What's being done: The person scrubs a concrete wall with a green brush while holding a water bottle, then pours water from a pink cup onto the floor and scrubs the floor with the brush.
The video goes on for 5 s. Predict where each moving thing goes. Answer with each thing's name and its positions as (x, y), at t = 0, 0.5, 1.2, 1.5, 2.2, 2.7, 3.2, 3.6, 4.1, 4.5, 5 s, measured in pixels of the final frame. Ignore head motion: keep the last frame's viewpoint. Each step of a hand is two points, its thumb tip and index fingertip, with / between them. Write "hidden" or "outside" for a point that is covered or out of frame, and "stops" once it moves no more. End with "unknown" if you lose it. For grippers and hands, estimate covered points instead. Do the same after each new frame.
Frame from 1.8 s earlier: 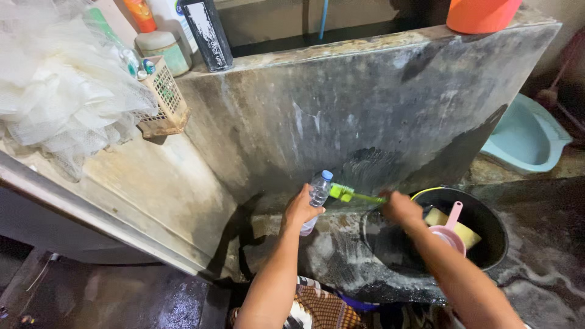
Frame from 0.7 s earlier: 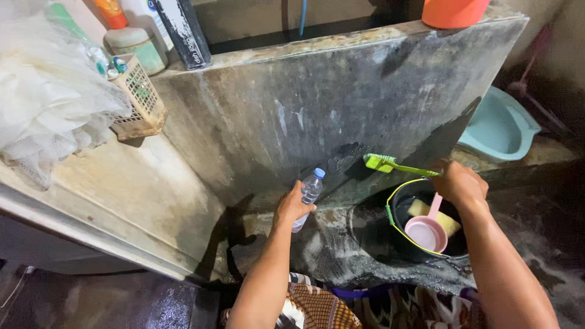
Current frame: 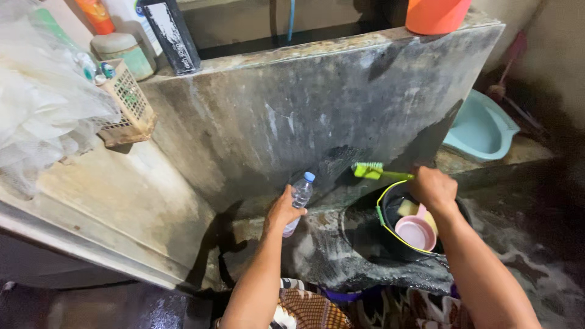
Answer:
green scrub brush: (380, 173) (373, 197) (372, 183) (369, 191) (355, 194) (355, 174) (329, 195) (328, 198) (341, 169) (330, 203) (361, 163)
right hand: (416, 180)/(414, 175) (396, 203)/(398, 203) (405, 185)/(410, 184) (399, 197)/(403, 196) (386, 202)/(389, 201) (391, 179)/(392, 169) (356, 204)/(354, 197) (354, 207)/(351, 199) (385, 182)/(384, 171) (357, 211)/(356, 202) (407, 177)/(408, 161)

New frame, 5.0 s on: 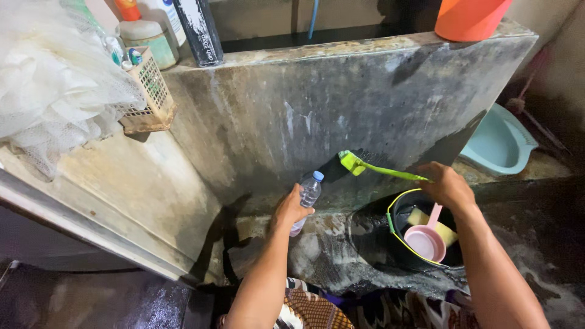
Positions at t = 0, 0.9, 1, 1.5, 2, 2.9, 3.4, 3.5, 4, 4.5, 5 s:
green scrub brush: (372, 168) (334, 199) (328, 205) (329, 201) (329, 196) (341, 194) (369, 186) (378, 170) (351, 198) (348, 191) (333, 194)
right hand: (419, 185)/(420, 169) (356, 211)/(362, 207) (349, 214)/(355, 214) (352, 215)/(347, 206) (345, 201)/(340, 200) (357, 185)/(352, 193) (392, 180)/(387, 192) (409, 171)/(400, 182) (368, 194)/(363, 203) (365, 181)/(362, 194) (356, 187)/(353, 197)

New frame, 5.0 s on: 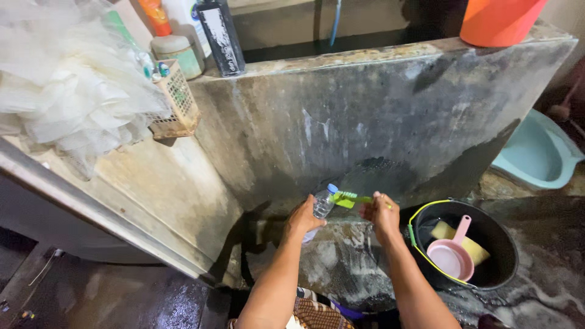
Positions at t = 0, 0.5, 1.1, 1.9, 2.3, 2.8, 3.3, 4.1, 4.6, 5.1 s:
green scrub brush: (353, 199) (356, 207) (345, 200) (350, 182) (330, 201) (354, 194) (364, 192) (369, 212) (374, 192) (363, 208)
left hand: (324, 223)/(310, 194) (321, 221)/(306, 192) (318, 223)/(303, 195) (314, 220)/(300, 193) (314, 219)/(297, 192) (317, 221)/(302, 194) (320, 222)/(306, 192) (320, 221)/(306, 192) (323, 223)/(309, 193) (322, 223)/(311, 196)
right hand: (376, 193)/(374, 203) (372, 197)/(365, 208) (370, 189)/(364, 196) (390, 178)/(381, 180) (359, 192)/(350, 194) (379, 184)/(368, 185) (388, 180)/(379, 179) (378, 201)/(373, 200) (398, 182)/(390, 179) (385, 198)/(379, 193)

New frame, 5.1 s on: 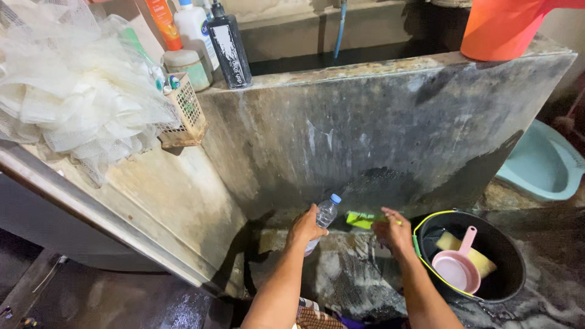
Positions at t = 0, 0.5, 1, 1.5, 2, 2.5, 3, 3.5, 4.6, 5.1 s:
green scrub brush: (367, 220) (384, 201) (376, 216) (394, 211) (398, 212) (407, 217) (415, 198) (399, 222) (405, 199) (397, 209)
right hand: (388, 210)/(382, 205) (412, 195)/(404, 188) (404, 207)/(395, 203) (418, 205)/(409, 202) (423, 204)/(416, 201) (422, 210)/(415, 208) (434, 195)/(426, 191) (412, 216)/(406, 213) (424, 190)/(421, 201) (412, 200)/(409, 209)

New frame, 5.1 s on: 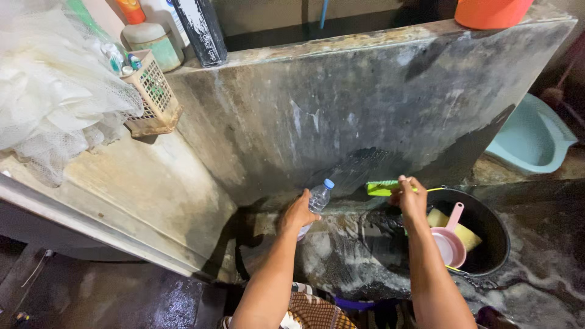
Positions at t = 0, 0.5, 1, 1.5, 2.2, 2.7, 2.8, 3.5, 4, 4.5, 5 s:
green scrub brush: (387, 187) (379, 192) (364, 194) (366, 178) (335, 201) (337, 192) (332, 201) (358, 184) (358, 199) (368, 179) (365, 192)
clear water bottle with blue cap: (317, 202) (322, 201) (315, 204) (311, 202) (306, 203) (305, 201) (305, 202) (313, 202) (308, 202) (311, 203) (312, 204)
left hand: (319, 218)/(305, 187) (321, 218)/(310, 188) (315, 220)/(304, 191) (315, 219)/(302, 190) (309, 219)/(296, 192) (308, 219)/(293, 191) (309, 219)/(294, 190) (315, 220)/(303, 194) (310, 219)/(297, 191) (312, 220)/(302, 196) (313, 220)/(302, 193)
right hand: (402, 177)/(399, 186) (392, 180)/(391, 190) (381, 183)/(380, 192) (394, 171)/(391, 179) (354, 190)/(350, 197) (361, 179)/(357, 186) (351, 194)/(348, 198) (385, 171)/(382, 179) (377, 183)/(375, 191) (392, 167)/(389, 176) (386, 176)/(383, 186)

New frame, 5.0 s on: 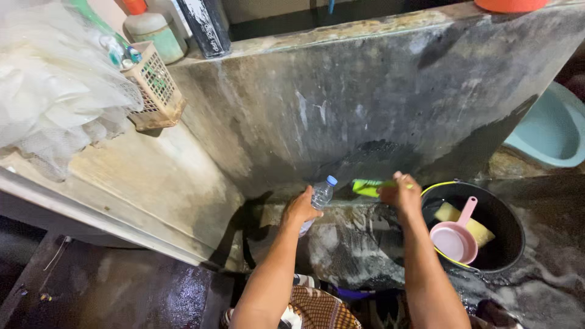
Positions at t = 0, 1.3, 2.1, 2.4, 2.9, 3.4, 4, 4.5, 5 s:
green scrub brush: (374, 187) (413, 163) (389, 201) (403, 181) (404, 174) (380, 197) (391, 164) (361, 192) (369, 173)
right hand: (396, 172)/(394, 182) (439, 156)/(432, 166) (400, 190)/(397, 196) (417, 166)/(413, 173) (428, 157)/(422, 167) (396, 186)/(392, 193) (419, 156)/(413, 167) (378, 181)/(375, 188) (402, 161)/(397, 172)

